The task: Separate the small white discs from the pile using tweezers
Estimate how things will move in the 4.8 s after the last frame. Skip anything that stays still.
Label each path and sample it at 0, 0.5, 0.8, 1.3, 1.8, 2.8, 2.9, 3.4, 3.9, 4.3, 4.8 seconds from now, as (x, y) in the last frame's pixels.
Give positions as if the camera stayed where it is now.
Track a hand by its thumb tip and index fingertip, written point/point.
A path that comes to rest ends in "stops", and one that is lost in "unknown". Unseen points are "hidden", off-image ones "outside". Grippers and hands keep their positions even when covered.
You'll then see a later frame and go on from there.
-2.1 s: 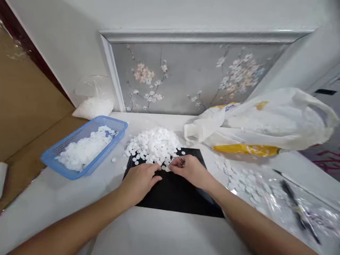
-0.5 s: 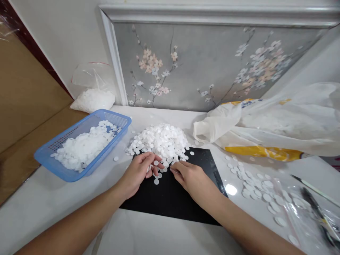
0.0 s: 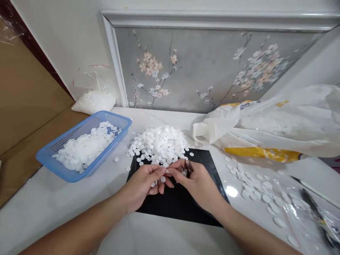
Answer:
small metal tweezers: (188, 168) (191, 166) (191, 165) (187, 169) (192, 166) hidden hidden (189, 167) (192, 171) (195, 165) (188, 172)
handful of small white discs: (158, 181) (158, 179) (157, 177) (163, 181) (159, 180) (157, 168) (156, 167) hidden hidden hidden hidden
left hand: (170, 166)/(172, 178) (169, 166)/(171, 175) (165, 163)/(170, 171) (172, 171)/(168, 181) (165, 162)/(168, 178) (157, 161)/(162, 166) (161, 168)/(162, 173) (165, 174)/(167, 176) (167, 182)/(167, 181) (168, 179)/(170, 176) (177, 187)/(181, 192)
right hand: (170, 168)/(169, 175) (173, 164)/(180, 172) (173, 162)/(181, 172) (170, 168)/(178, 178) (175, 168)/(181, 175) (177, 169)/(175, 174) (183, 165)/(180, 171) (183, 166)/(177, 171) (176, 174)/(178, 175) (181, 160)/(183, 170) (174, 173)/(177, 174)

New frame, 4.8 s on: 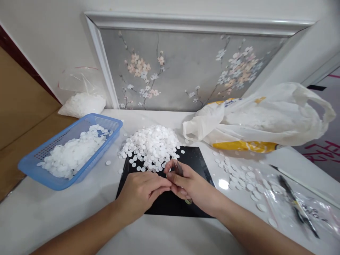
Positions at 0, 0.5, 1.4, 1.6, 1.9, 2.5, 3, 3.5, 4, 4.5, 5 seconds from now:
small metal tweezers: (178, 170) (176, 174) (181, 166) (181, 164) (183, 162) (178, 167) (183, 160) (179, 166) (180, 162) (173, 167) (178, 162)
left hand: (168, 186)/(173, 191) (168, 189)/(169, 195) (169, 202)/(170, 203) (152, 173)/(161, 172) (157, 180)/(160, 180) (157, 178)/(162, 178) (155, 174)/(156, 179) (147, 154)/(144, 168) (159, 175)/(162, 176) (156, 171)/(153, 173) (154, 168)/(150, 175)
right hand: (165, 173)/(169, 173) (165, 179)/(167, 179) (174, 165)/(166, 169) (171, 172)/(165, 178) (174, 168)/(175, 169) (170, 169)/(170, 170) (173, 165)/(177, 168) (170, 166)/(170, 168) (173, 167)/(175, 169) (165, 166)/(163, 169) (170, 166)/(170, 169)

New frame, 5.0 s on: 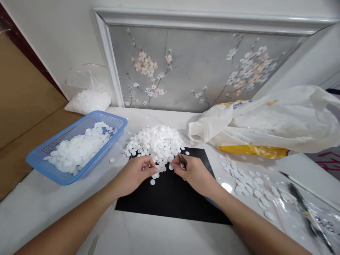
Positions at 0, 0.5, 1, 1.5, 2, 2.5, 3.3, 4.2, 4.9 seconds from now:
small metal tweezers: (182, 162) (181, 161) (175, 164) (180, 159) (176, 163) (176, 162) (177, 160) (178, 161) (171, 169)
left hand: (158, 167)/(154, 174) (155, 172)/(152, 174) (155, 167)/(148, 167) (150, 151)/(150, 165) (153, 167)/(156, 169) (152, 160)/(150, 164) (153, 159)/(154, 163) (155, 162)/(153, 166) (150, 155)/(149, 171)
right hand: (174, 166)/(174, 169) (167, 166)/(173, 170) (167, 166)/(169, 172) (168, 165)/(170, 169) (169, 167)/(170, 169) (163, 164)/(162, 167) (165, 163)/(168, 167) (164, 159)/(169, 167) (163, 173)/(163, 175)

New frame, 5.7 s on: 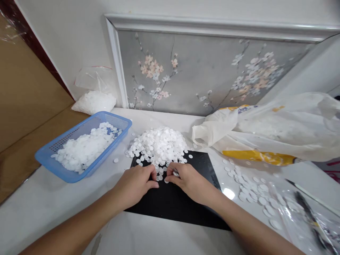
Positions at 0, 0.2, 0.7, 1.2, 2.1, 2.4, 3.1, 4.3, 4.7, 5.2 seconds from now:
small metal tweezers: (176, 173) (175, 173) (176, 166) (176, 172) (187, 159) (172, 175) (185, 160) (174, 171) (172, 171) (177, 181)
left hand: (157, 183)/(155, 182) (158, 182)/(155, 184) (152, 166)/(150, 169) (160, 178)/(159, 179) (160, 175)/(158, 181) (155, 162)/(148, 166) (159, 175)/(156, 179) (157, 173)/(153, 175) (155, 171)/(153, 168) (156, 163)/(157, 169)
right hand: (168, 176)/(171, 180) (168, 179)/(169, 179) (169, 169)/(165, 168) (172, 180)/(169, 179) (177, 161)/(180, 163) (163, 178)/(163, 180) (174, 165)/(175, 164) (166, 172)/(161, 173) (165, 172)/(162, 175) (163, 190)/(158, 191)

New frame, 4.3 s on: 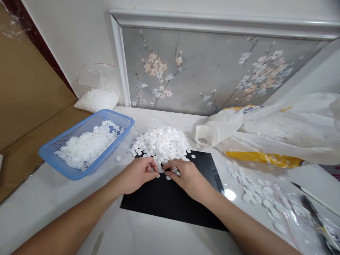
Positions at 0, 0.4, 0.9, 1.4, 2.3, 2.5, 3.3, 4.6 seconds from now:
small metal tweezers: (176, 171) (174, 170) (180, 181) (169, 237) (187, 165) (182, 170) (186, 167) (185, 170)
left hand: (159, 173)/(156, 174) (157, 171)/(156, 167) (159, 162)/(160, 168) (163, 163)/(165, 168) (162, 172)/(166, 175) (165, 177)/(168, 177) (164, 179)/(161, 179) (158, 164)/(155, 168)
right hand: (168, 171)/(164, 172) (167, 171)/(164, 175) (165, 189)/(161, 191) (168, 249)/outside (178, 173)/(177, 175) (174, 175)/(173, 178) (176, 170)/(181, 170) (177, 172)/(175, 176)

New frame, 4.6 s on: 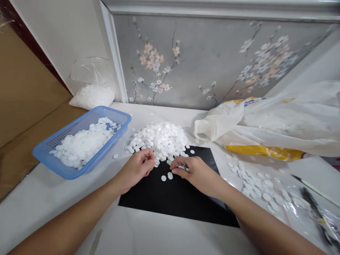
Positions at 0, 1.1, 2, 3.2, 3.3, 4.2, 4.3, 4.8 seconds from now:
small metal tweezers: (183, 166) (178, 172) (187, 161) (189, 161) (189, 160) (162, 169) (153, 171) (149, 174)
handful of small white discs: hidden hidden (146, 168) (149, 173) (147, 174) (153, 188) (148, 188) (145, 181)
left hand: (156, 161)/(152, 165) (164, 174)/(167, 180) (153, 160)/(151, 162) (155, 168)/(153, 165) (155, 168)/(158, 169) (162, 168)/(163, 176) (159, 165)/(156, 173) (156, 163)/(150, 174)
right hand: (174, 168)/(173, 173) (173, 175)/(172, 178) (172, 167)/(176, 172) (172, 161)/(178, 167) (172, 161)/(178, 167) (158, 173)/(156, 175) (152, 174)/(149, 174) (147, 176)/(146, 180)

